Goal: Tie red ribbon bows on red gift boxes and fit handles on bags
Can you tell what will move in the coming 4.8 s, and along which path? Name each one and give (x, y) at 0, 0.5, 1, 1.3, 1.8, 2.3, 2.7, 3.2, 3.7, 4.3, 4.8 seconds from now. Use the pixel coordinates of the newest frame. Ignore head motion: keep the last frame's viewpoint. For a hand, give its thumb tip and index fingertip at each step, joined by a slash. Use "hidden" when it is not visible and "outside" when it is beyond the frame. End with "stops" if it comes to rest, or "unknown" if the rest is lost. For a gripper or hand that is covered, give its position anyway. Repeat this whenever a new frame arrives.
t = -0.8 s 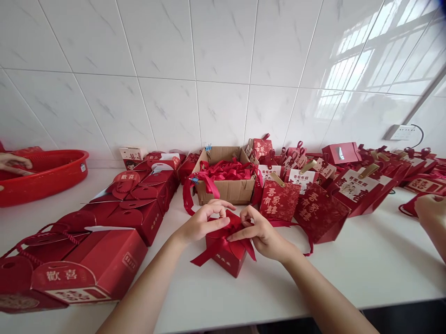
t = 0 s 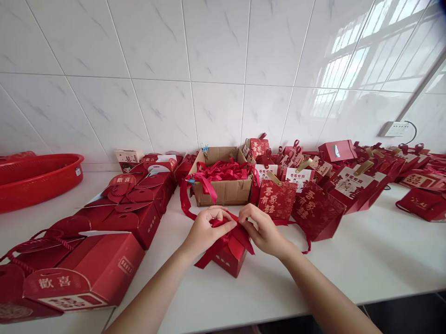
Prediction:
left hand: (236, 222)/(218, 230) (235, 226)/(230, 230) (237, 220)/(230, 224) (238, 224)/(230, 228) (238, 230)/(224, 233) (237, 229)/(230, 229) (237, 231)/(231, 228) (237, 230)/(230, 228) (236, 230)/(227, 222) (212, 242)/(199, 266) (208, 253)/(193, 276)
right hand: (245, 221)/(239, 228) (251, 212)/(250, 216) (247, 216)/(251, 216) (247, 214)/(258, 224) (251, 211)/(263, 223) (260, 210)/(265, 225) (249, 236)/(252, 260) (251, 239)/(257, 260) (259, 232)/(266, 241) (227, 231)/(232, 233) (228, 231)/(233, 236)

